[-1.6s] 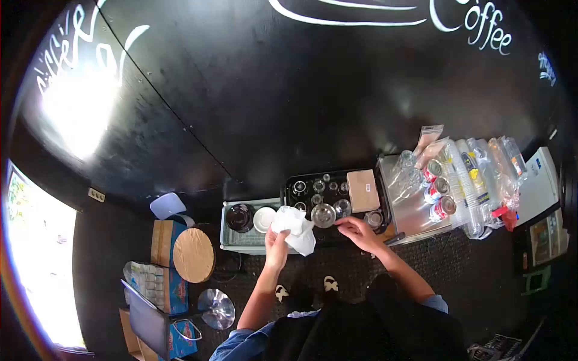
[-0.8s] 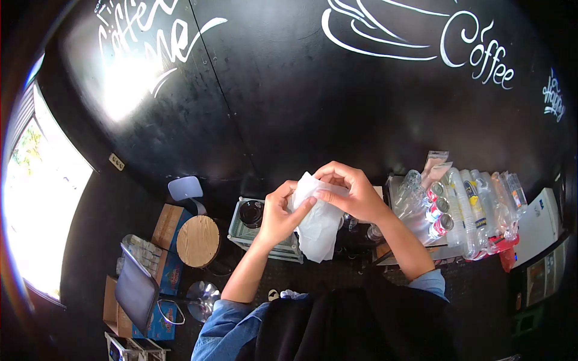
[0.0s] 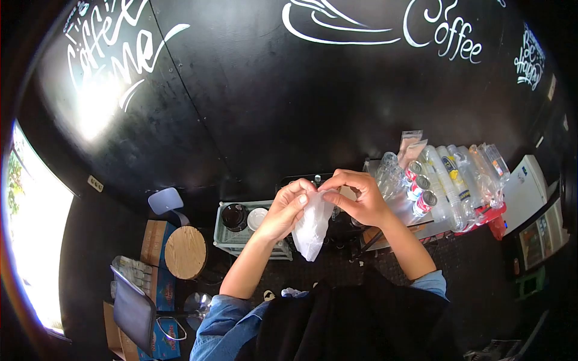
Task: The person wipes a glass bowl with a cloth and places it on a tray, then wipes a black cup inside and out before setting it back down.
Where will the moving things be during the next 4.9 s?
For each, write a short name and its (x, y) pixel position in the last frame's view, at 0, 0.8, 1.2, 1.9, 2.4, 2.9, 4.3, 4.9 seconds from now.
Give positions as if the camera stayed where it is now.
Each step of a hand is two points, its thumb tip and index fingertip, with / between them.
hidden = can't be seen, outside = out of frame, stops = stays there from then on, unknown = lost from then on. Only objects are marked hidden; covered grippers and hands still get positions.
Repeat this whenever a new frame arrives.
white wiping cloth: (312, 224) (338, 216) (330, 216) (333, 214) (332, 229) (311, 200) (308, 215) (309, 244)
left hand: (302, 193)/(313, 195) (308, 161)/(311, 162) (315, 169)/(319, 170) (317, 175)/(322, 175) (318, 179)/(319, 177) (279, 169)/(278, 168) (293, 207)/(290, 207) (313, 231)/(312, 227)
right hand: (326, 196)/(323, 192) (344, 204)/(341, 201) (326, 181)/(329, 181) (329, 182)/(334, 187) (335, 194)/(338, 193) (334, 189)/(337, 186) (339, 193)/(327, 186) (317, 221)/(310, 221)

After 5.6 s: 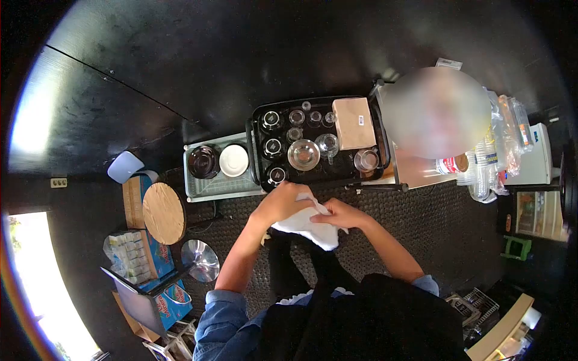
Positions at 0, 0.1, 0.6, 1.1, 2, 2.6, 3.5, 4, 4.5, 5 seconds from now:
white wiping cloth: (312, 224) (311, 223) (345, 188) (354, 197) (334, 172) (259, 262) (249, 323) (234, 324) (255, 318) (322, 259)
shallow clear glass bowl: (303, 154) (303, 154) (305, 154) (305, 155) (318, 200) (299, 217) (248, 259) (277, 275) (291, 253) (301, 239)
left hand: (311, 204)/(311, 198) (308, 198)/(307, 193) (307, 162)/(292, 146) (296, 153)/(287, 145) (311, 189)/(322, 179) (251, 234)/(290, 194) (196, 273)/(223, 222) (217, 293)/(237, 232) (240, 272)/(271, 215) (276, 242)/(289, 230)
right hand: (312, 221)/(319, 222) (315, 219)/(321, 224) (355, 186)/(347, 187) (364, 194)/(354, 194) (330, 213)/(327, 189) (284, 279)/(272, 233) (268, 336)/(247, 301) (259, 340)/(246, 305) (271, 327)/(254, 297) (346, 261)/(321, 240)

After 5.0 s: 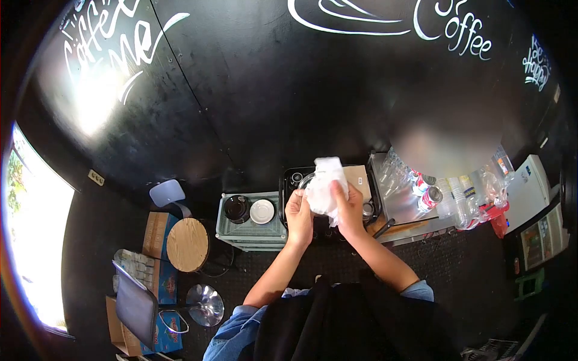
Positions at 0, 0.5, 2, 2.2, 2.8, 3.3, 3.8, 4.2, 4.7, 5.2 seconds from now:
white wiping cloth: (325, 190) (323, 184) (290, 217) (292, 212) (326, 196) (307, 206) (319, 210) (358, 195) (371, 187) (360, 187)
shallow clear glass bowl: (316, 192) (311, 198) (310, 197) (309, 197) (325, 205) (308, 199) (328, 195) (338, 193) (354, 183) (355, 184)
left hand: (304, 191)/(311, 189) (297, 194)/(309, 201) (288, 189)/(307, 168) (292, 197)/(310, 175) (324, 202)/(323, 192) (288, 187)/(311, 180) (311, 196)/(325, 202) (334, 185)/(337, 190) (348, 180)/(347, 177) (349, 184)/(349, 186)
right hand: (335, 183)/(325, 184) (345, 172)/(325, 171) (303, 222)/(306, 190) (300, 219)/(306, 187) (336, 192)/(331, 186) (303, 222)/(307, 195) (318, 222)/(315, 208) (371, 190)/(361, 189) (390, 184)/(375, 178) (380, 183)/(364, 178)

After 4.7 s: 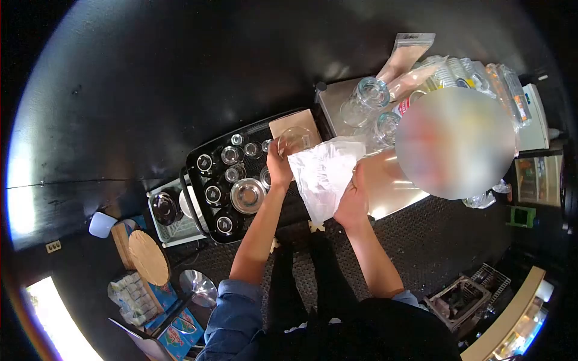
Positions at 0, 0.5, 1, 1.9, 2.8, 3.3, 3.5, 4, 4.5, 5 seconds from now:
white wiping cloth: (324, 177) (303, 178) (281, 205) (295, 199) (294, 195) (153, 316) (125, 349) (104, 357) outside outside
shallow clear glass bowl: (247, 196) (247, 196) (247, 196) (249, 196) (229, 204) hidden hidden hidden (102, 342) (102, 340)
left hand: (285, 145)/(283, 138) (280, 178)/(284, 171) (275, 225)/(279, 217) (244, 199)/(230, 188) (219, 212)/(216, 210) (167, 288)/(175, 273) (127, 340)/(128, 337) (102, 351)/(90, 329) (95, 347)/(81, 332) (103, 352)/(89, 328)
right hand: (363, 165)/(331, 155) (341, 164)/(307, 158) (293, 225)/(295, 165) (309, 198)/(304, 196) (307, 198)/(304, 194) (182, 335)/(159, 317) (139, 349)/(101, 342) outside/(89, 346) outside/(111, 357) outside/(102, 353)

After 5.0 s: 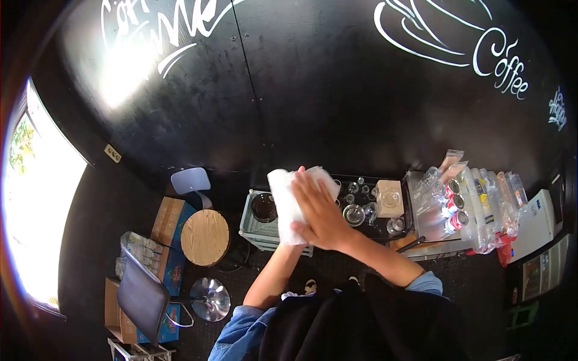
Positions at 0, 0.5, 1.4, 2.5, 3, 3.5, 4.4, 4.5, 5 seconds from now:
white wiping cloth: (294, 201) (287, 215) (297, 200) (301, 201) (292, 210) (309, 199) (351, 181) (341, 187) (318, 194)
shallow clear glass bowl: (290, 187) (294, 186) (294, 193) hidden (299, 192) (303, 193) (310, 195) stops
left hand: (281, 192)/(296, 170) (271, 184)/(294, 164) (273, 189)/(294, 170) (282, 193)/(298, 173) (277, 189)/(297, 169) (286, 197)/(300, 180) (294, 194)/(307, 194) (289, 193)/(308, 186) (283, 189)/(307, 172)
right hand: (291, 229)/(296, 187) (290, 247)/(286, 205) (291, 235)/(291, 193) (290, 230)/(294, 189) (286, 245)/(283, 205) (294, 225)/(299, 188) (369, 170)/(351, 163) (342, 192)/(333, 176) (304, 216)/(301, 190)

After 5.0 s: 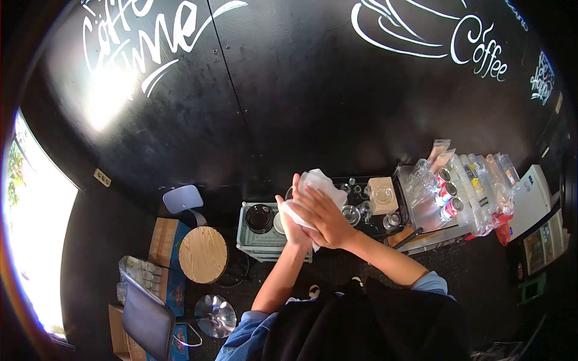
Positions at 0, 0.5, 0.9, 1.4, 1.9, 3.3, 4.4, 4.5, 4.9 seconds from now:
white wiping cloth: (314, 199) (312, 200) (336, 208) (364, 208) (394, 216) (417, 199) (386, 220) (386, 221) (394, 223)
shallow clear glass bowl: (304, 199) (318, 210) (328, 218) (352, 229) (375, 223) (382, 194) stops
left hand: (278, 197)/(300, 178) (292, 201)/(306, 184) (327, 207)/(329, 203) (350, 218)/(355, 218) (374, 204)/(375, 210) (378, 192)/(374, 194) (357, 215)/(346, 206) (356, 218)/(344, 205) (349, 215)/(343, 206)
right hand: (303, 221)/(297, 196) (300, 224)/(301, 193) (336, 209)/(332, 202) (359, 226)/(359, 207) (396, 226)/(393, 218) (428, 192)/(421, 190) (391, 219)/(387, 217) (394, 220)/(389, 220) (404, 221)/(399, 218)

